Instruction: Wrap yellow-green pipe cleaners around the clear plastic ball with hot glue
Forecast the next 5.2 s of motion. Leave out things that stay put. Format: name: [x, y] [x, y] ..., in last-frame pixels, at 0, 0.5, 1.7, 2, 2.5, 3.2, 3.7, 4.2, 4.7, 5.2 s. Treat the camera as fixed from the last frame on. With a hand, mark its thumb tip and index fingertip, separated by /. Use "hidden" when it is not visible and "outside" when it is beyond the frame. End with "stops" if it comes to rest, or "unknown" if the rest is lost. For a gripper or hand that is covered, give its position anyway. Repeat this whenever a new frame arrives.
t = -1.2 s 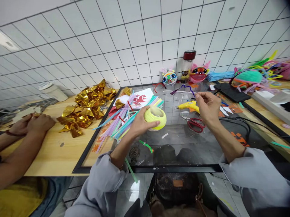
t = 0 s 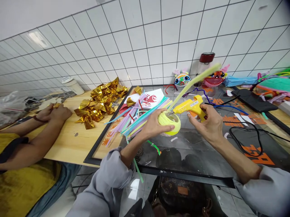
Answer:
yellow-green pipe cleaner: [190, 84] [198, 84] [186, 80] [176, 75] [179, 84] [171, 77] [168, 77] [178, 82] [181, 91] [184, 93]

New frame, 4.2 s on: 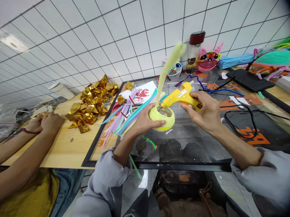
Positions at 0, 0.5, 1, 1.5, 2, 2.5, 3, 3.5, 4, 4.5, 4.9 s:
yellow-green pipe cleaner: [165, 71] [170, 80] [173, 82] [173, 81] [174, 79] [172, 82] [190, 90] [202, 75] [220, 92] [217, 92] [213, 96]
yellow hot glue gun: [181, 95] [182, 95] [182, 95] [182, 95] [182, 95] [198, 94] [197, 98] [202, 97] stops
right hand: [180, 105]/[187, 99] [181, 104]/[186, 99] [182, 104]/[187, 99] [181, 104]/[187, 99] [181, 104]/[187, 99] [196, 98]/[201, 100] [189, 99]/[194, 92] [167, 98]/[169, 104] [171, 104]/[170, 107] [170, 110]/[169, 114] [167, 113]/[167, 117]

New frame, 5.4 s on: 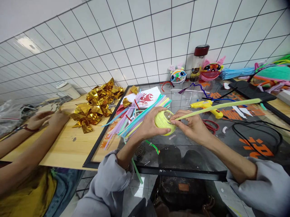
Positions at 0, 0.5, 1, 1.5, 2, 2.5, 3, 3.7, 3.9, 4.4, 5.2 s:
yellow-green pipe cleaner: [216, 107] [213, 108] [212, 110] [212, 110] [212, 110] [212, 111] [212, 113] stops
left hand: [169, 131]/[167, 111] [171, 130]/[167, 111] [161, 117]/[168, 111] [162, 117]/[168, 111] [161, 114]/[167, 111] [162, 114]/[167, 111] [160, 111]/[166, 112] [160, 115]/[166, 111] [160, 115]/[165, 109] [160, 115]/[163, 112] [161, 114]/[158, 114]

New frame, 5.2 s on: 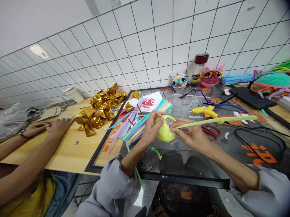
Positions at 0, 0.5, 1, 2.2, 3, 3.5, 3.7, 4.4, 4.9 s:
yellow-green pipe cleaner: [214, 120] [214, 119] [214, 118] [214, 116] [212, 115] [209, 115] [209, 114] [209, 114] [212, 136]
left hand: [163, 119]/[160, 119] [162, 120]/[163, 120] [162, 119]/[163, 119] [164, 125]/[164, 119] [163, 119]/[163, 118] [165, 124]/[163, 118] [167, 128]/[162, 118] stops

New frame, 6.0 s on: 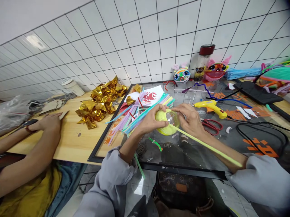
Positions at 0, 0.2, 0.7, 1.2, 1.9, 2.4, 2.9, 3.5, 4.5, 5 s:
yellow-green pipe cleaner: [205, 145] [200, 145] [204, 145] [197, 153] [195, 156] [196, 162] [198, 153] [194, 160] [194, 151] [197, 155]
left hand: [169, 124]/[164, 113] [168, 124]/[164, 113] [168, 124]/[164, 113] [169, 124]/[163, 111] [168, 124]/[163, 112] [169, 124]/[164, 110] [169, 124]/[165, 111] [170, 124]/[166, 108] [169, 124]/[166, 108] [168, 124]/[165, 106]
right hand: [178, 115]/[169, 112] [179, 115]/[168, 113] [178, 114]/[167, 111] [170, 118]/[163, 115] [170, 121]/[163, 119] [168, 125]/[159, 123] [171, 119]/[163, 116] [169, 123]/[160, 120] [174, 115]/[166, 111] [183, 108]/[175, 106]

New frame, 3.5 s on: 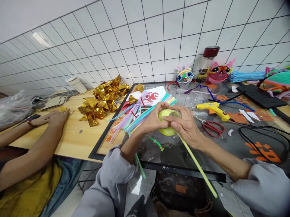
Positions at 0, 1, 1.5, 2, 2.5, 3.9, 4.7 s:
yellow-green pipe cleaner: [196, 161] [196, 152] [199, 156] [200, 156] [194, 163] [196, 159] [195, 156]
right hand: [172, 123]/[162, 120] [177, 116]/[169, 111] [186, 109]/[178, 107] [175, 120]/[166, 112] [172, 125]/[162, 119] [175, 122]/[165, 115] [171, 129]/[165, 119]

